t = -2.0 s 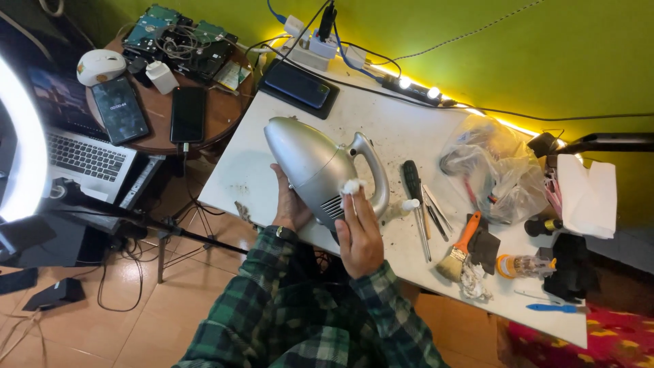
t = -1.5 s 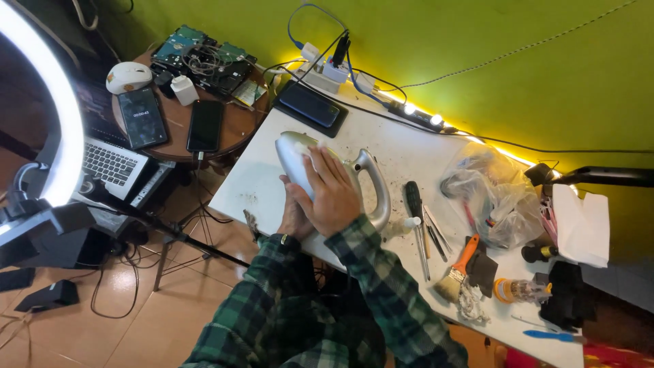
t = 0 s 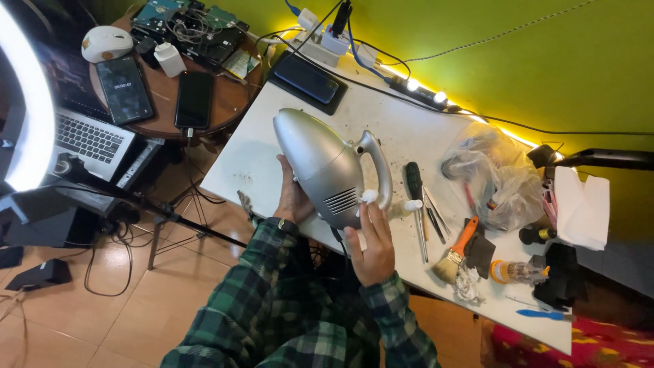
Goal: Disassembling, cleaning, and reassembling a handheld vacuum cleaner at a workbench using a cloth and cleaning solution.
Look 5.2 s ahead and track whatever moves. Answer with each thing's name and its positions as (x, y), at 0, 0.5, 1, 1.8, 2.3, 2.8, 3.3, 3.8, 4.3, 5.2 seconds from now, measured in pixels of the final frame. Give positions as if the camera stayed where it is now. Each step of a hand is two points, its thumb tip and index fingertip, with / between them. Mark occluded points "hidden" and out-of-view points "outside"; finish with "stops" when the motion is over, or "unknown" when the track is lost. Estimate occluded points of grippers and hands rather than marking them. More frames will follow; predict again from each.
crumpled white wiping cloth: (368, 197) (368, 173) (369, 147) (383, 206) (388, 153) (379, 182) (320, 204) (375, 198) (369, 207) (361, 189)
right hand: (344, 228)/(360, 205) (345, 154)/(363, 135) (384, 173)/(382, 163) (373, 230)/(376, 212) (349, 172)/(386, 155) (348, 208)/(377, 185) (273, 249)/(306, 208) (345, 219)/(382, 200) (339, 230)/(366, 205) (266, 124)/(293, 104)

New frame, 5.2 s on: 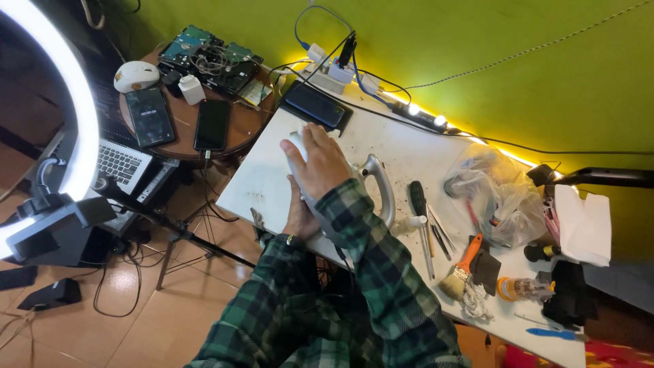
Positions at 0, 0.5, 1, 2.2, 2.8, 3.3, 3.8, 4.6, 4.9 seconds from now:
crumpled white wiping cloth: (368, 205) (363, 195) (392, 206) (416, 246) hidden hidden hidden hidden hidden
small clear spray bottle: (414, 221) (414, 221) (414, 221) (414, 221) (397, 237) (374, 243) (357, 263) (389, 246) (395, 228)
left hand: (284, 167)/(324, 169) (285, 170)/(323, 172) (304, 150)/(315, 157) (325, 167)/(313, 171) (290, 160)/(312, 172) (300, 158)/(311, 165) (316, 161)/(315, 177) (312, 156)/(307, 158) (305, 155)/(295, 153)
right hand: (280, 145)/(304, 128) (353, 218)/(361, 199) (381, 214)/(374, 205) (403, 228)/(440, 222) (397, 234)/(417, 203) (370, 244)/(379, 205) (344, 257)/(355, 244) (372, 247)/(391, 228) (377, 228)/(393, 210)

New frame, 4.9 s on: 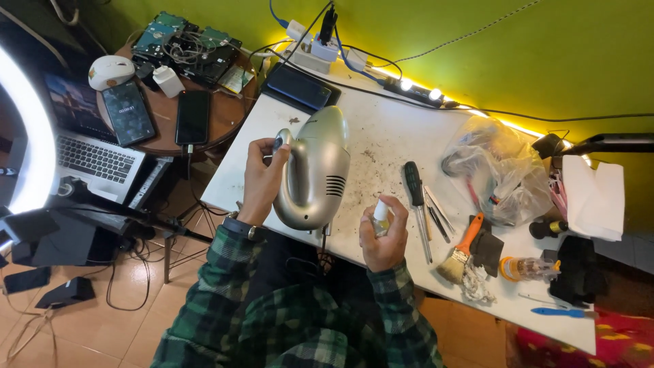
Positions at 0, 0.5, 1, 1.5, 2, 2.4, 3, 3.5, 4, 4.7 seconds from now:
small clear spray bottle: (381, 219) (384, 206) (385, 181) (385, 168) (375, 123) (376, 116) (384, 121) (363, 146) (350, 139) (380, 131)
left hand: (284, 145)/(276, 143) (277, 143)/(272, 144) (273, 143)/(268, 144) (266, 143)/(264, 146) (270, 145)/(269, 144) (274, 146)/(272, 143) (275, 146)/(273, 142) (282, 144)/(278, 141) (294, 141)/(287, 137) (291, 141)/(284, 138)
right hand: (367, 217)/(382, 197) (368, 206)/(383, 185) (372, 187)/(388, 160) (375, 176)/(389, 148) (369, 137)/(376, 103) (371, 132)/(376, 100) (376, 133)/(381, 106) (357, 155)/(364, 129) (346, 149)/(350, 125) (373, 142)/(387, 111)

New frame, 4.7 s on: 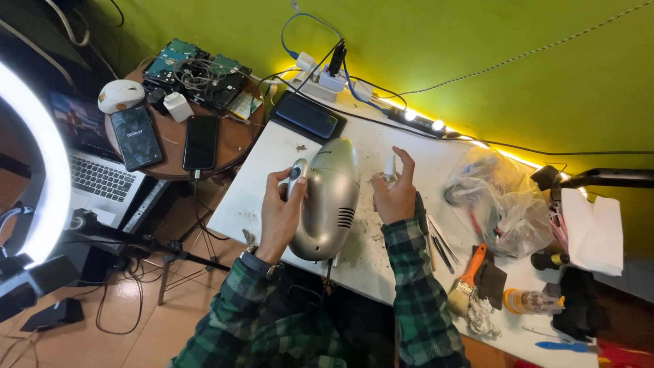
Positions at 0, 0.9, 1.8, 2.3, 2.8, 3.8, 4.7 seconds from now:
small clear spray bottle: (389, 171) (410, 180) (403, 189) stops
left hand: (302, 178)/(293, 173) (301, 180)/(293, 174) (286, 184)/(284, 180) (292, 185)/(288, 180) (289, 186)/(288, 180) (300, 180)/(296, 176) (304, 178)/(298, 174)
right hand: (380, 179)/(395, 148) (394, 176)/(425, 158) (341, 187)/(356, 170) (356, 134)/(351, 137) (340, 205)/(356, 175) (314, 160)/(331, 148) (303, 207)/(322, 171)

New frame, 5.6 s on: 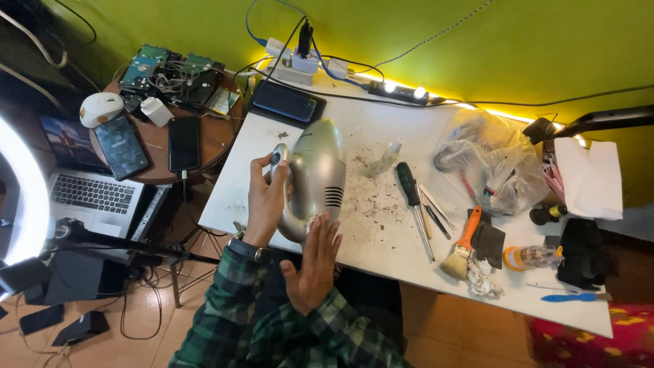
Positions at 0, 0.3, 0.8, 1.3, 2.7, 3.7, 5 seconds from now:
silver handheld vacuum cleaner: (314, 181) (313, 182) (307, 181) (312, 183) (315, 184) (324, 176) (311, 149)
crumpled white wiping cloth: (314, 221) hidden hidden hidden (365, 139) (372, 180) (367, 231)
left hand: (282, 162)/(278, 160) (278, 162)/(276, 159) (271, 167)/(271, 164) (279, 171)/(269, 163) (253, 181)/(271, 212) (269, 171)/(281, 207) (242, 150)/(262, 169)
right hand: (285, 263)/(317, 222) (310, 225)/(340, 200) (308, 196)/(335, 162) (342, 186)/(353, 169) (359, 162)/(366, 124) (383, 184)/(383, 178) (375, 228)/(369, 218)

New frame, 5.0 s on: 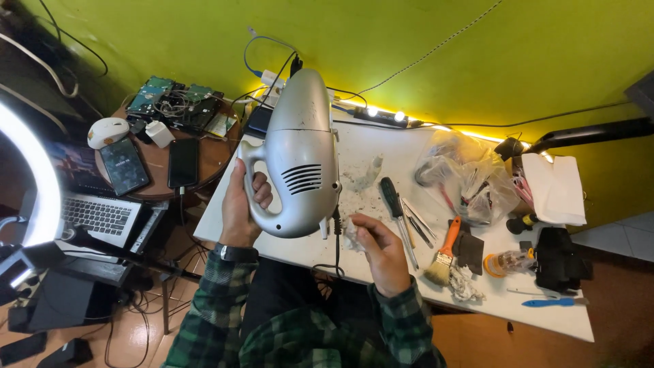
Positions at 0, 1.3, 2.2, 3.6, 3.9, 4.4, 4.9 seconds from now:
silver handheld vacuum cleaner: (299, 158) (289, 178) (286, 193) (287, 177) (302, 169) (329, 175) (353, 172)
crumpled white wiping cloth: (352, 232) (328, 218) (300, 226) (343, 214) (354, 245) (432, 233) (441, 209)
left hand: (237, 158)/(255, 176) (261, 148)/(255, 136) (256, 144)/(255, 151) (291, 154)/(283, 138) (309, 171)/(303, 137) (315, 167)/(331, 152) (334, 188)/(356, 158)
right hand: (358, 228)/(353, 221) (332, 223)/(329, 216) (306, 227)/(300, 227) (328, 205)/(324, 197) (351, 239)/(351, 234) (445, 228)/(448, 222) (425, 204)/(444, 192)

